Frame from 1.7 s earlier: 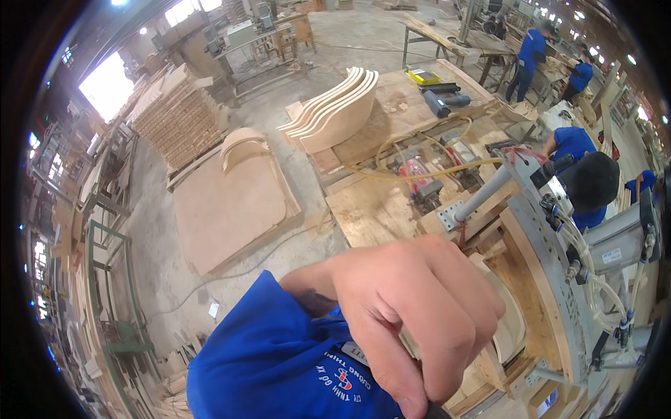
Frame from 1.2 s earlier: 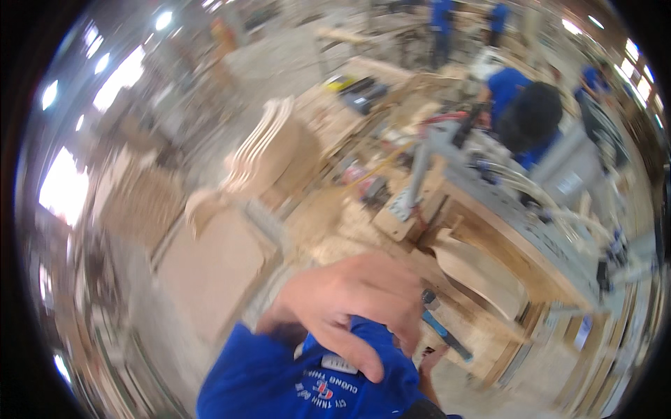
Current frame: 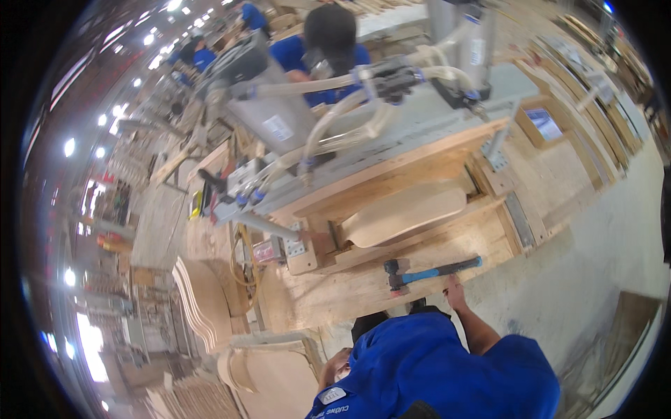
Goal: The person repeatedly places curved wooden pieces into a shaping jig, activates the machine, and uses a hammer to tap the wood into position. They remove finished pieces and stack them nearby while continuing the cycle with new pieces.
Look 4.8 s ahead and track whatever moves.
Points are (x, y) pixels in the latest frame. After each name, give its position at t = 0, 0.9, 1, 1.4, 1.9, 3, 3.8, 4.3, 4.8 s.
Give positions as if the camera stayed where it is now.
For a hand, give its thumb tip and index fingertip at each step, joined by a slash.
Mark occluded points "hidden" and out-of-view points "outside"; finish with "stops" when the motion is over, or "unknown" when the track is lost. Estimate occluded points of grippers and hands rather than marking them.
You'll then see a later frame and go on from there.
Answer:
left hand: (358, 346)/(361, 350) (364, 344)/(365, 347) (362, 341)/(365, 345) (346, 347)/(351, 351) (318, 341)/(323, 347) (302, 326)/(308, 327) (304, 329)/(308, 331) (234, 312)/(234, 304) (185, 296)/(189, 297)
right hand: (450, 272)/(441, 285) (455, 266)/(449, 275) (457, 266)/(451, 274) (459, 266)/(450, 276) (444, 275)/(436, 289) (356, 335)/(362, 334) (364, 335)/(361, 329) (357, 335)/(364, 330) (364, 334)/(371, 326)

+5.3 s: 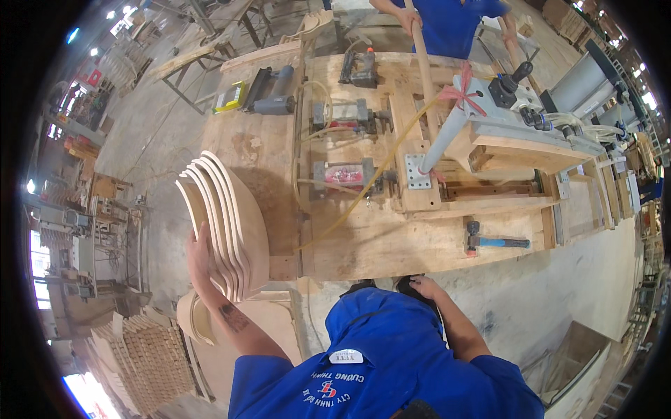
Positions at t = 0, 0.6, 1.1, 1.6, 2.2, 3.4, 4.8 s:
curved plywood panel: (199, 228) (149, 267) (306, 340) (473, 227) (488, 233) (505, 224) (492, 228)
left hand: (202, 224)/(201, 223) (128, 281)/(129, 281) outside/(293, 410) (471, 297)/(446, 264) (499, 262)/(502, 255) (498, 240)/(504, 243) (487, 243)/(484, 240)
right hand: (407, 283)/(410, 278) (425, 283)/(423, 276) (488, 264)/(472, 260) (542, 276)/(509, 252) (529, 253)/(515, 247) (528, 235)/(519, 235) (503, 240)/(496, 229)

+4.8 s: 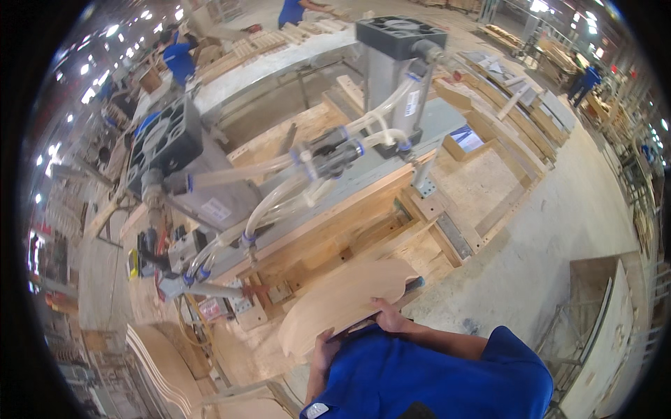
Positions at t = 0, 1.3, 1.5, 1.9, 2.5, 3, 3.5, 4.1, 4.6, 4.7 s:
right hand: (369, 304)/(362, 293) (373, 300)/(361, 293) (373, 300)/(361, 292) (371, 306)/(367, 292) (382, 295)/(369, 287) stops

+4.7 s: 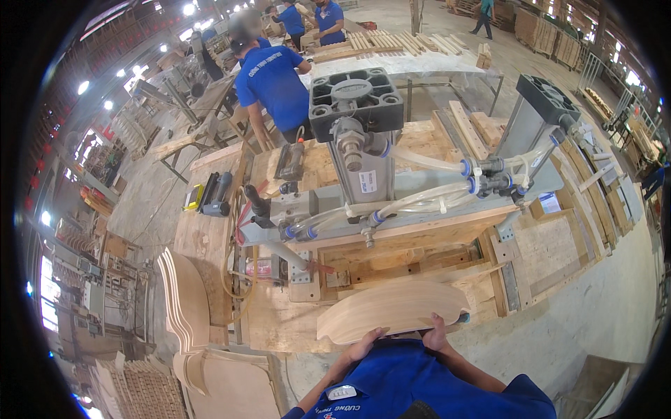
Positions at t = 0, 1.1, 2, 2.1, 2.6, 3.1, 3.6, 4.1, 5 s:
curved plywood panel: (391, 309) (392, 310) (388, 310) (389, 310) (388, 311) (390, 312) (395, 310) (415, 274) (415, 260)
left hand: (378, 327)/(391, 327) (381, 328)/(391, 327) (382, 328)/(392, 329) (383, 328)/(393, 328) (382, 327)/(392, 326) (383, 331)/(393, 330) (364, 334)/(378, 330) (376, 296)/(391, 292) (379, 273)/(382, 270)
right hand: (432, 314)/(424, 304) (435, 314)/(427, 303) (436, 314)/(427, 303) (437, 314)/(429, 302) (437, 314)/(427, 307) (434, 322)/(425, 313) (436, 317)/(423, 312) (445, 282)/(434, 278) (438, 261)/(430, 260)

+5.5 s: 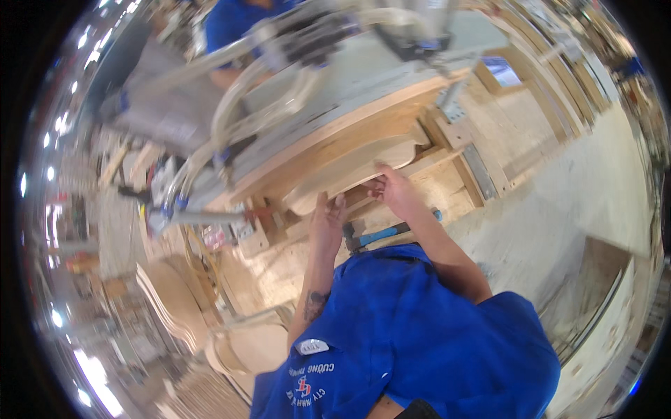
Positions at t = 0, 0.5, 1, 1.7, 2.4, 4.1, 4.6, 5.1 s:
black valve lever: (132, 193) (132, 193) (132, 193) (132, 193) (132, 193) (160, 190) (147, 181) (132, 171)
left hand: (325, 199)/(330, 191) (328, 190)/(341, 187) (336, 198)/(355, 191) (332, 192)/(352, 188) (333, 194)/(354, 193) (106, 152)/(128, 143) (121, 153)/(125, 153) (125, 177)/(145, 172)
right hand: (380, 164)/(373, 166) (374, 167)/(376, 173) (384, 172)/(385, 178) (381, 169)/(382, 174) (382, 174)/(384, 177) (387, 174)/(387, 181) (389, 235)/(385, 223) (367, 235)/(373, 226)

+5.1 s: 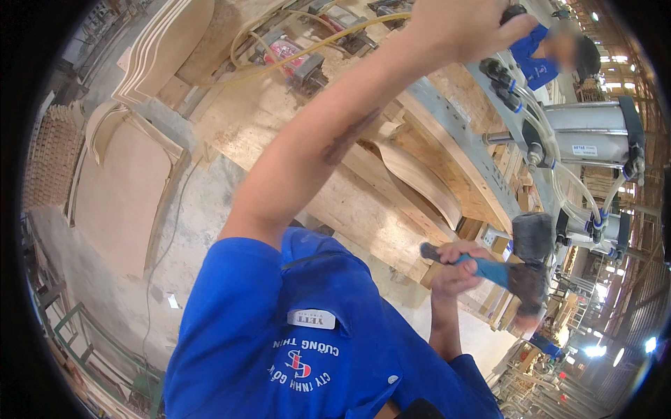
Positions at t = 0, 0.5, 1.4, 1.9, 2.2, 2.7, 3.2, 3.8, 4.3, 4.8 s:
blue-handled mallet: (493, 271) (443, 241) (479, 314) (482, 305) (452, 290) (394, 257) (380, 229) stops
black valve lever: (514, 16) (523, 29) outside (443, 16) outside outside outside outside stops
left hand: (529, 22)/(496, 20) (522, 37)/(502, 34) (509, 23)/(482, 8) (505, 32)/(479, 21) (499, 26)/(473, 14) (492, 23)/(468, 11) (488, 22)/(467, 15) (487, 22)/(469, 14) stops
right hand: (453, 248)/(452, 245) (435, 259)/(443, 255) (470, 292)/(467, 292) (462, 277)/(468, 275) (440, 265)/(455, 258) (390, 259)/(395, 248) (377, 236)/(385, 229) (378, 241)/(384, 243) stops

